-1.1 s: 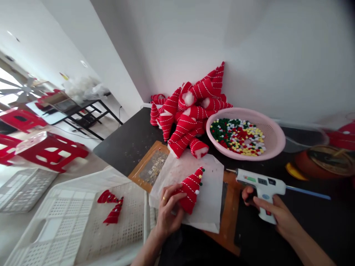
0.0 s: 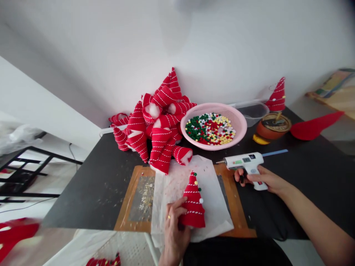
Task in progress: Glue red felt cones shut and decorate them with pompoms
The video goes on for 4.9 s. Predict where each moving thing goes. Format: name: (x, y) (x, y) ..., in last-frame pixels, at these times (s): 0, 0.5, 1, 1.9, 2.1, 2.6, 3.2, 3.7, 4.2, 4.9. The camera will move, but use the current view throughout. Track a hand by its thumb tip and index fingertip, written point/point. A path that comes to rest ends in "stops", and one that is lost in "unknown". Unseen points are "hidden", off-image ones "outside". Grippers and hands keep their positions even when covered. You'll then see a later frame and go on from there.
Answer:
white hot glue gun: (248, 164) (249, 167) (257, 163) (239, 178) (240, 172) (225, 181) (220, 185) (217, 187) stops
left hand: (184, 217)/(187, 216) (182, 216)/(190, 210) (179, 216)/(190, 214) (181, 216)/(188, 210) (182, 215)/(184, 209) (180, 216)/(188, 212) stops
right hand: (247, 178)/(240, 175) (246, 177)/(241, 176) (254, 169)/(248, 171) (237, 191)/(232, 193) (237, 182)/(233, 185) (223, 189)/(222, 195) (218, 194)/(221, 201) (213, 197)/(221, 203) (214, 200)/(215, 200) (215, 201)/(211, 198)

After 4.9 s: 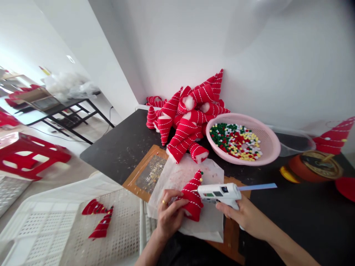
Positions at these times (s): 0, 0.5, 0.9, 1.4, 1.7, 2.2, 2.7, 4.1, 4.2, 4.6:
white hot glue gun: (224, 194) (226, 196) (254, 185) (230, 193) (229, 192) (228, 191) (229, 192) (286, 203) (289, 206) (289, 206)
right hand: (217, 205)/(213, 202) (221, 204)/(224, 213) (245, 190)/(238, 200) (224, 199)/(223, 206) (222, 198)/(223, 207) (221, 198)/(225, 209) (221, 198)/(225, 208) (286, 195)/(303, 221) (286, 185)/(298, 203) (236, 141)/(237, 144)

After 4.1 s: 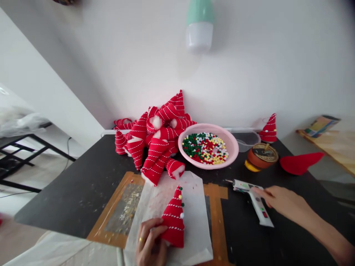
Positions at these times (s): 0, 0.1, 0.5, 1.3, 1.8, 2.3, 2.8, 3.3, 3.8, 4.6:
red felt cone with white stitching and pompoms: (174, 220) (175, 221) (174, 221) (173, 221) (174, 222) (174, 221) (173, 221) (173, 227) (172, 229) (174, 224)
yellow pompom: hidden hidden hidden hidden hidden hidden (195, 187) (169, 214) stops
left hand: (161, 233)/(166, 230) (161, 233)/(166, 230) (159, 234)/(166, 230) (159, 233)/(167, 230) (159, 234)/(167, 230) (159, 234)/(167, 230) (159, 233)/(168, 231) (159, 235)/(168, 232) (159, 235)/(167, 216) (159, 236)/(170, 214)
right hand: (252, 186)/(269, 205) (248, 178)/(261, 191) (206, 149)/(207, 151) (205, 154)/(206, 151) (209, 160)/(210, 161) (209, 162)/(211, 164) (197, 186)/(197, 188) (171, 211)/(171, 214) (174, 208)/(167, 213) (186, 198)/(177, 195)

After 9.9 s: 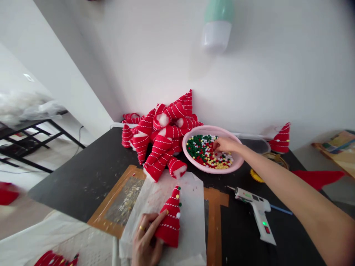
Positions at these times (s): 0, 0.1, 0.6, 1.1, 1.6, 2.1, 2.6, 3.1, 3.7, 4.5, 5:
right hand: (213, 151)/(215, 150) (213, 151)/(216, 150) (214, 152)/(217, 153) (218, 147)/(219, 146) (217, 151)/(217, 148) (217, 147)/(219, 147) (215, 145)/(218, 146) (215, 145)/(216, 147) (211, 142)/(211, 142) (218, 146)/(219, 148) (217, 149)/(219, 149)

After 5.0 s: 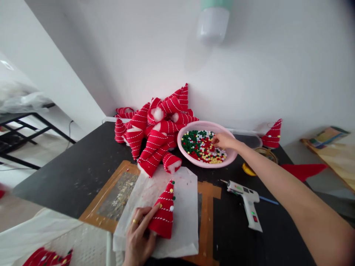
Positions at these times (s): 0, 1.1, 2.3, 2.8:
red pompom: hidden (194, 165) (165, 198) (164, 196)
right hand: (211, 145)/(212, 144) (195, 165)/(195, 168) (177, 206)/(163, 201) (179, 202)/(169, 186)

